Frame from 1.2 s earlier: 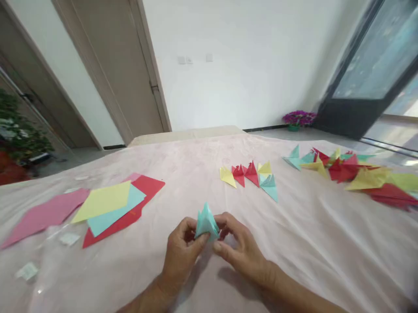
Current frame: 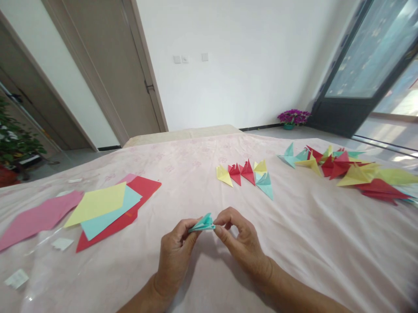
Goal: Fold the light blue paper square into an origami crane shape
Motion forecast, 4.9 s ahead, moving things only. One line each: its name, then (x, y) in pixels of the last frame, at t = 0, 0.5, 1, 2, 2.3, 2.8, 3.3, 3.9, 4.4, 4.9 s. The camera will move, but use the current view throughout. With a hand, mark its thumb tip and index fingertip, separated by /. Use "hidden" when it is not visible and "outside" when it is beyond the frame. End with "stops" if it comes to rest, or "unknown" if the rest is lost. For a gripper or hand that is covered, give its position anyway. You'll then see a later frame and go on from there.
partly folded light blue origami paper: (204, 224) (206, 231) (207, 226) (208, 229) (206, 230) (209, 233) (204, 223) (209, 228) (209, 224) (202, 226)
left hand: (201, 228)/(202, 224) (198, 230)/(203, 223) (204, 229)/(204, 229) (211, 234)/(208, 239) (211, 236)/(209, 239) (214, 240)/(211, 246) (208, 225)/(209, 232) (214, 230)/(212, 237) (206, 224)/(201, 238) (193, 215)/(192, 212)
right hand: (214, 226)/(215, 229) (211, 232)/(213, 231) (216, 223)/(218, 234) (218, 226)/(217, 232) (214, 234)/(211, 233) (216, 222)/(216, 228) (204, 233)/(205, 218) (210, 219)/(215, 229) (214, 212)/(219, 217) (215, 232)/(207, 216)

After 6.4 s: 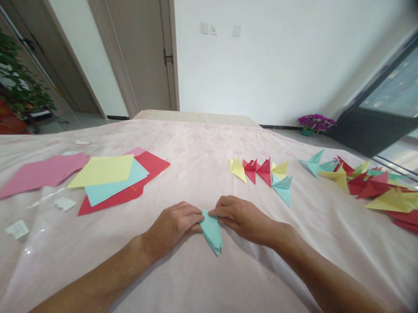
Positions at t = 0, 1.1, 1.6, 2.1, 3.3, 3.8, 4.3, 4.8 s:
left hand: (205, 231)/(208, 222) (204, 218)/(205, 220) (201, 212)/(197, 217) (200, 211)/(197, 214) (202, 225)/(207, 219) (206, 228)/(208, 210) (206, 230)/(210, 212) (206, 230)/(211, 213)
right hand: (219, 219)/(209, 223) (218, 218)/(209, 218) (215, 215)/(218, 216) (216, 214)/(217, 212) (214, 221)/(213, 224) (214, 217)/(208, 216) (212, 210)/(207, 211) (212, 203)/(208, 207)

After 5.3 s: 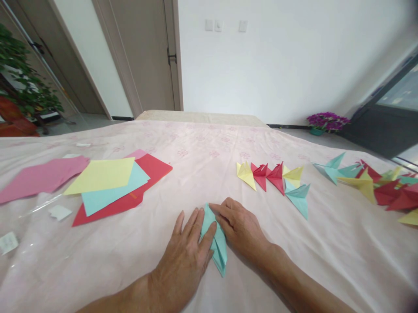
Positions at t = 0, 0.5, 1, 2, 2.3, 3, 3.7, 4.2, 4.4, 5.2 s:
right hand: (218, 214)/(212, 217) (219, 214)/(210, 213) (218, 218)/(208, 215) (221, 216)/(211, 212) (223, 212)/(207, 205) (219, 215)/(203, 207) (219, 212)/(208, 210) (219, 210)/(206, 212) stops

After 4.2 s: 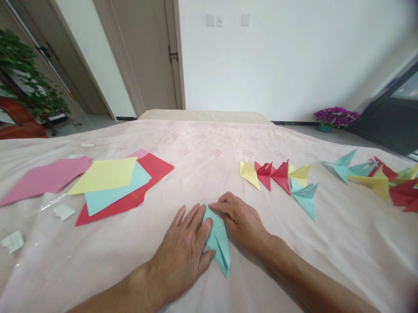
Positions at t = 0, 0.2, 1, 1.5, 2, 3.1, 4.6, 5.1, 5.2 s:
left hand: (215, 249)/(213, 224) (214, 250)/(212, 225) (215, 250)/(213, 223) (214, 250)/(213, 223) (214, 251)/(213, 223) (213, 257)/(215, 235) (205, 249)/(216, 234) (201, 222)/(210, 206) (202, 223)/(210, 207)
right hand: (221, 211)/(208, 212) (219, 211)/(207, 213) (219, 217)/(206, 210) (217, 215)/(205, 210) (218, 215)/(205, 211) (230, 212)/(212, 211) (217, 224)/(206, 214) (221, 223)/(210, 219) (220, 224)/(211, 222)

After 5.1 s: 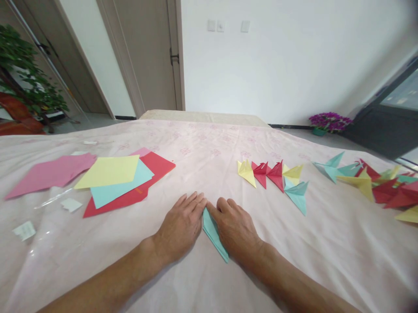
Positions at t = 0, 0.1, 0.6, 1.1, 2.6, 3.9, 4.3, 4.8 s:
left hand: (202, 215)/(210, 201) (203, 216)/(210, 202) (206, 214)/(208, 201) (210, 215)/(213, 202) (207, 234)/(209, 236) (198, 222)/(207, 220) (201, 226)/(207, 224) (200, 220)/(201, 223)
right hand: (220, 216)/(209, 213) (219, 218)/(211, 215) (222, 230)/(214, 225) (229, 242)/(215, 232) (225, 239)/(222, 229) (218, 230)/(212, 229) (218, 227)/(213, 227) (218, 229)/(211, 225)

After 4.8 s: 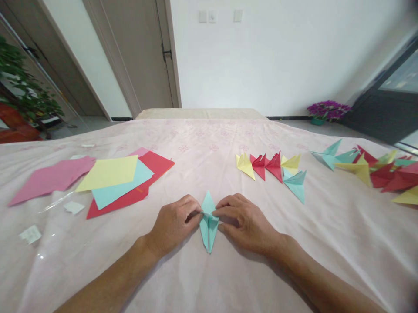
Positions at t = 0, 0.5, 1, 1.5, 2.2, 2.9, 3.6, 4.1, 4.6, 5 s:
left hand: (200, 214)/(202, 217) (201, 211)/(197, 215) (202, 212)/(198, 214) (200, 212)/(200, 213) (208, 224)/(207, 203) (205, 224)/(204, 204) (206, 223)/(207, 201) stops
right hand: (219, 222)/(212, 218) (216, 208)/(220, 216) (216, 207)/(220, 215) (218, 212)/(220, 214) (215, 216)/(211, 210) (216, 216)/(212, 212) (216, 216)/(212, 213) (217, 215)/(211, 212) (216, 211)/(212, 211) (217, 209)/(210, 206)

